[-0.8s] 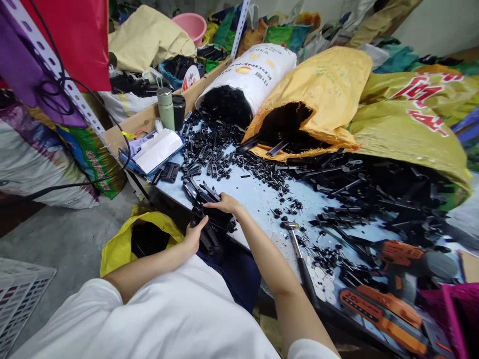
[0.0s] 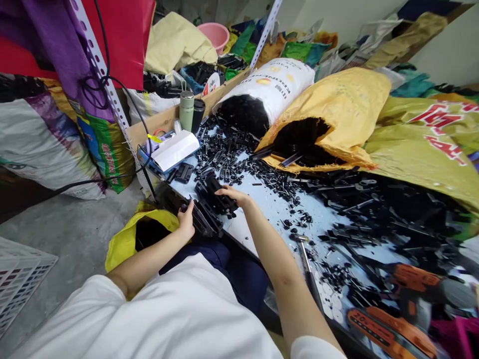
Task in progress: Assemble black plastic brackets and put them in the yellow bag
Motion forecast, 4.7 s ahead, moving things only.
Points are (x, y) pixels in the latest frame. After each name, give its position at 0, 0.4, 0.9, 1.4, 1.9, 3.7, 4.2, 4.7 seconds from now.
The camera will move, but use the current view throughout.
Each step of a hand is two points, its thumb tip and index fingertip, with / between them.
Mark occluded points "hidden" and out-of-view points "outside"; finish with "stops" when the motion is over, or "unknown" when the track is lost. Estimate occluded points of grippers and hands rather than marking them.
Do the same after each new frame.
bunch of assembled black brackets: (211, 206) (211, 210) (176, 241) (154, 242) hidden hidden hidden hidden
wide black bracket body: hidden hidden hidden hidden hidden (291, 206) (257, 223) (280, 237)
short black plastic link: hidden hidden hidden hidden hidden hidden (242, 203) (268, 221)
left hand: (194, 201)/(190, 203) (206, 212)/(195, 204) (164, 224)/(167, 225) unknown
right hand: (217, 192)/(219, 191) (215, 202)/(211, 196) (174, 219)/(175, 222) (164, 229)/(167, 227) (220, 231)/(215, 227) (282, 211)/(285, 208) (256, 228)/(259, 216) (286, 222)/(276, 215)

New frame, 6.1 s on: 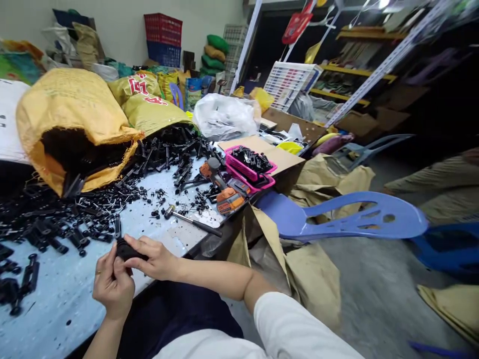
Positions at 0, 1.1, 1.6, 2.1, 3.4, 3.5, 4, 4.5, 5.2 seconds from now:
wide black bracket body: (130, 252) (100, 278) (108, 243) (129, 251) (143, 255) (143, 255) (143, 255) (138, 258) (153, 254)
short black plastic link: (118, 244) (92, 297) (122, 252) (129, 272) (140, 273) (140, 273) (140, 273) (135, 274) (127, 264)
left hand: (117, 256)/(114, 242) (75, 288)/(66, 289) (118, 252)/(113, 245) (124, 256)/(134, 246) (159, 234)/(159, 224) (157, 220)/(160, 214) (125, 240)/(128, 237) (123, 268)/(126, 262) (162, 259)/(156, 243)
right hand: (122, 266)/(122, 234) (138, 272)/(136, 270) unknown

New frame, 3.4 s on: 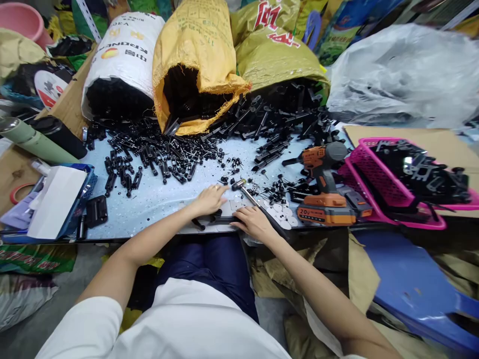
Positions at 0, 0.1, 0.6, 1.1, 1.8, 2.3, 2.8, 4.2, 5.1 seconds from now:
wide black bracket body: (210, 213) (210, 213) (210, 213) (203, 212) (213, 214) (208, 221) (210, 273) (190, 186) (190, 186)
short black plastic link: (198, 224) (198, 224) (198, 224) (195, 221) (191, 210) hidden hidden hidden hidden
long black bracket arm: (228, 219) (228, 219) (231, 218) (231, 218) (237, 218) (221, 226) (233, 284) (191, 180) (191, 180)
wide black bracket body: hidden hidden hidden hidden hidden hidden hidden (180, 129) (222, 209)
short black plastic link: hidden hidden hidden hidden hidden hidden hidden (141, 152) (185, 212)
left hand: (225, 201)/(227, 192) (227, 187)/(231, 183) (197, 191)/(199, 189) (187, 211)/(191, 207) (218, 224)/(218, 207) (208, 219)/(200, 218) (181, 267)/(212, 239) (147, 149)/(143, 150) (183, 214)/(185, 212)
right hand: (232, 221)/(232, 215) (237, 212)/(235, 206) (238, 163)/(238, 160) (222, 200)/(220, 199) (223, 217)/(218, 209) (223, 233)/(236, 223) (184, 235)/(182, 221) (180, 132)/(184, 131) (189, 214)/(188, 212)

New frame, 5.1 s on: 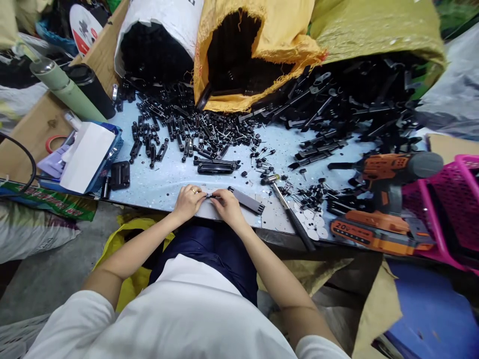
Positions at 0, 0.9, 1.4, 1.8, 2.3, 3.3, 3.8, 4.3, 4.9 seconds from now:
wide black bracket body: (246, 200) (246, 200) (246, 200) (246, 200) (241, 201) (231, 198) (226, 203) (215, 199) (213, 203)
short black plastic link: (207, 195) (201, 197) (201, 197) (193, 197) (199, 191) (218, 194) (204, 196) (195, 197) (192, 197)
long black bracket arm: hidden hidden hidden hidden hidden hidden hidden (313, 154) (237, 216)
long black bracket arm: hidden hidden hidden hidden hidden hidden hidden (295, 142) (289, 155)
left hand: (204, 197)/(207, 195) (199, 211)/(198, 195) (199, 210)/(198, 194) (189, 208)/(189, 195) (194, 186)/(197, 189) (219, 196)/(224, 182) (220, 204)/(230, 189) (223, 202)/(227, 194) (232, 223)/(230, 201)
right hand: (212, 198)/(211, 196) (204, 193)/(206, 198) (204, 191)/(207, 195) (202, 195)/(204, 196) (219, 202)/(224, 190) (227, 204)/(227, 182) (290, 155)/(295, 154) (296, 165)/(299, 161) (241, 220)/(245, 215)

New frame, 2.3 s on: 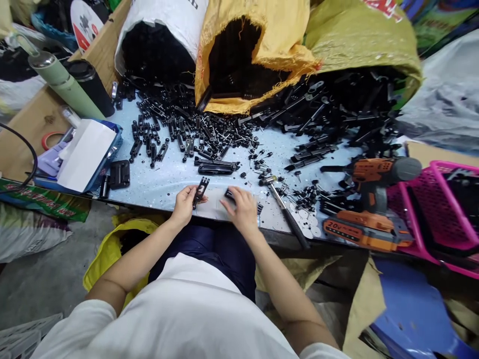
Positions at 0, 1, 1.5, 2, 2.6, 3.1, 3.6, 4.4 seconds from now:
wide black bracket body: (241, 201) (232, 198) (226, 203) (215, 200) (213, 203) (213, 201) (229, 204) (226, 202)
short black plastic link: (201, 191) (220, 194) (206, 196) (195, 197) (193, 198) (193, 198) (213, 212) (212, 209)
long black bracket arm: hidden hidden hidden (309, 158) (238, 216) (238, 210) (258, 218) (258, 218)
long black bracket arm: hidden hidden hidden (292, 146) (286, 158) stops
left hand: (197, 186)/(199, 189) (224, 196)/(227, 182) (222, 204)/(232, 189) (224, 203)/(228, 194) (233, 223)/(231, 201) (231, 212)/(230, 201) (253, 175)/(252, 176) (213, 191)/(210, 186)
right hand: (221, 202)/(226, 190) (230, 204)/(230, 182) (288, 158)/(292, 157) (293, 167)/(296, 164) (242, 220)/(245, 215) (246, 211)/(247, 207) (278, 181)/(271, 175) (258, 190)/(257, 188)

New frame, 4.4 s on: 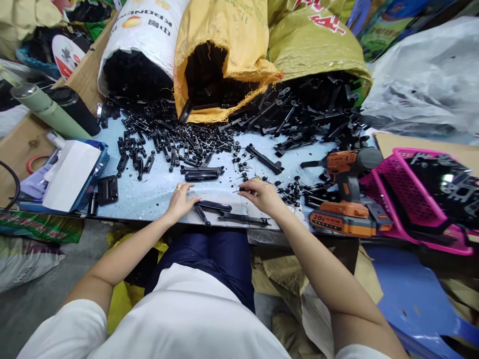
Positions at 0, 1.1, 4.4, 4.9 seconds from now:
wide black bracket body: (214, 206) (216, 213) (206, 172) (206, 172)
long black bracket arm: (244, 218) (233, 220) (208, 166) (208, 166)
orange woven sack of parts: (222, 55) (222, 55) (230, 49) (236, 47)
left hand: (199, 197)/(196, 192) (223, 215)/(212, 212) (185, 107)/(186, 109) (178, 107)/(173, 104)
right hand: (240, 192)/(240, 190) (238, 225)/(250, 223) (274, 73)/(265, 79) (241, 103)/(240, 101)

